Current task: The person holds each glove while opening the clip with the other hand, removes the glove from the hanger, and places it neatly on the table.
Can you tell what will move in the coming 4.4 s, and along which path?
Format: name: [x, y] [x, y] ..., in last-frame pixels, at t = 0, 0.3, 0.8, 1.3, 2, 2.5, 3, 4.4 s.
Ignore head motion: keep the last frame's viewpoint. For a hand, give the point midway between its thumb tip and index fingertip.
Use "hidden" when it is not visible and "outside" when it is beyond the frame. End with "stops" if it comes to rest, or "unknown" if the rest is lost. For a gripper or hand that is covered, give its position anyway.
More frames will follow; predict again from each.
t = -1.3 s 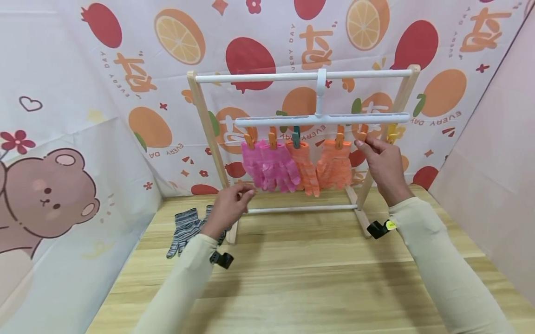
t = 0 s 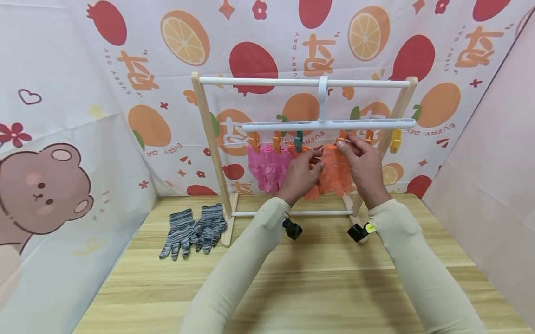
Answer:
orange knit glove: [335, 170] [335, 171] [333, 172] [333, 175] [328, 185] [325, 187] [323, 189] [315, 180]
left hand: [312, 160] [313, 161] [311, 162] [312, 163] [307, 172] [303, 174] [303, 175] [292, 165]

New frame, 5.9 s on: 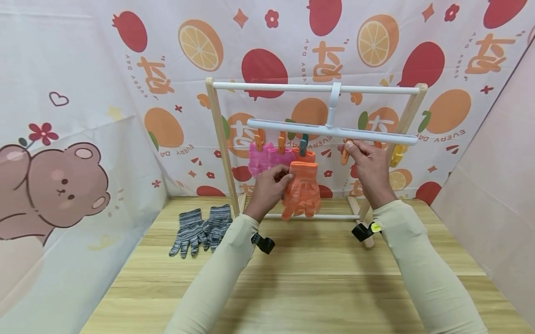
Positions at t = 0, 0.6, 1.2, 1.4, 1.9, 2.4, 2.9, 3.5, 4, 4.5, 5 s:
orange knit glove: [303, 190] [299, 191] [294, 193] [291, 195] [286, 198] [283, 201] [278, 205] [275, 209] [272, 212] [268, 216] [265, 222]
left hand: [281, 174] [278, 175] [272, 178] [269, 179] [264, 181] [261, 185] [256, 188] [252, 192] [249, 194] [245, 198] [243, 203]

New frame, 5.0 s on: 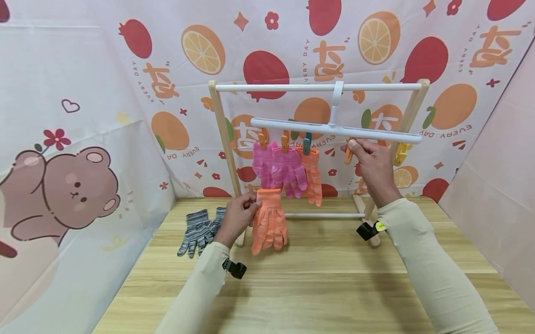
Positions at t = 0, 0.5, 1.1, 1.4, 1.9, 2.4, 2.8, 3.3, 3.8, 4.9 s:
orange knit glove: [270, 221] [270, 223] [271, 226] [268, 225] [267, 226] [268, 232] [266, 238] [267, 240] [272, 248] [272, 248]
left hand: [247, 203] [246, 206] [244, 209] [242, 210] [242, 211] [241, 218] [240, 225] [237, 229] [236, 227] [272, 207]

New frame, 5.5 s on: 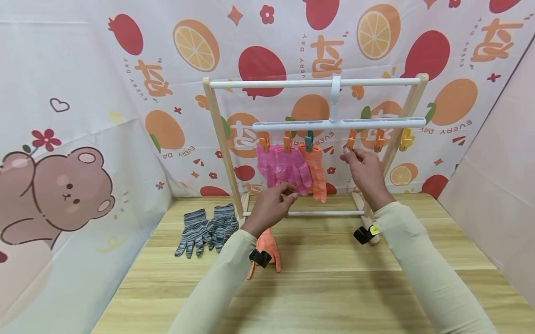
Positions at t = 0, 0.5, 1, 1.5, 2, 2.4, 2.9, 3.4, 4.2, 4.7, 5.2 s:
orange knit glove: [317, 173] [317, 173] [317, 173] [317, 173] [315, 183] [317, 183] [314, 181] [308, 185] [303, 190] [303, 193] [302, 197]
left hand: [285, 194] [294, 184] [297, 175] [301, 168] [295, 169] [294, 167] [294, 169] [292, 169] [289, 175] [289, 178] [287, 182]
right hand: [331, 150] [321, 150] [293, 141] [292, 143] [294, 144] [294, 145] [296, 140] stops

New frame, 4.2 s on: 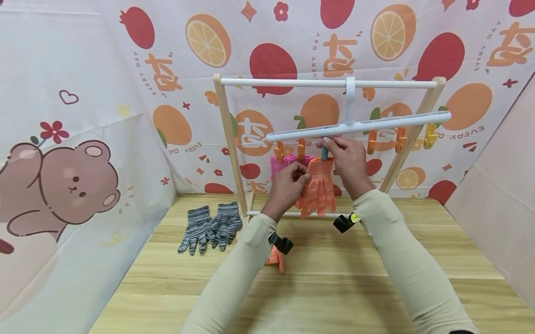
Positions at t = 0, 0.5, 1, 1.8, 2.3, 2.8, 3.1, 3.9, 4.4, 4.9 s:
orange knit glove: [318, 188] [318, 191] [316, 195] [313, 201] [312, 204] [312, 209] [312, 212] [312, 225] [309, 236] [306, 240]
left hand: [297, 174] [297, 178] [295, 182] [292, 188] [291, 192] [290, 195] [290, 198] [288, 209] [285, 217] [280, 220]

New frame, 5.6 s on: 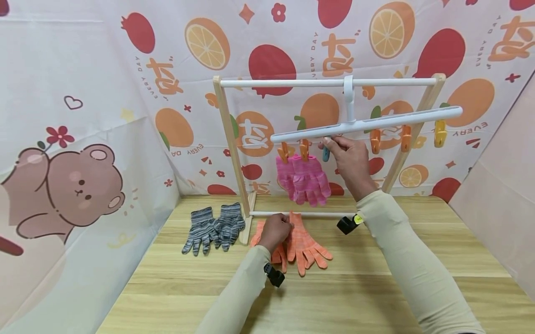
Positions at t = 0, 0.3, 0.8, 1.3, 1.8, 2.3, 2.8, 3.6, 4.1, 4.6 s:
left hand: [276, 228] [275, 230] [272, 209] [280, 171] [281, 166] [278, 165] [280, 166] [282, 169] [282, 170] [281, 174]
right hand: [311, 137] [311, 137] [308, 139] [307, 140] [304, 146] [294, 161] [288, 146] [284, 141] stops

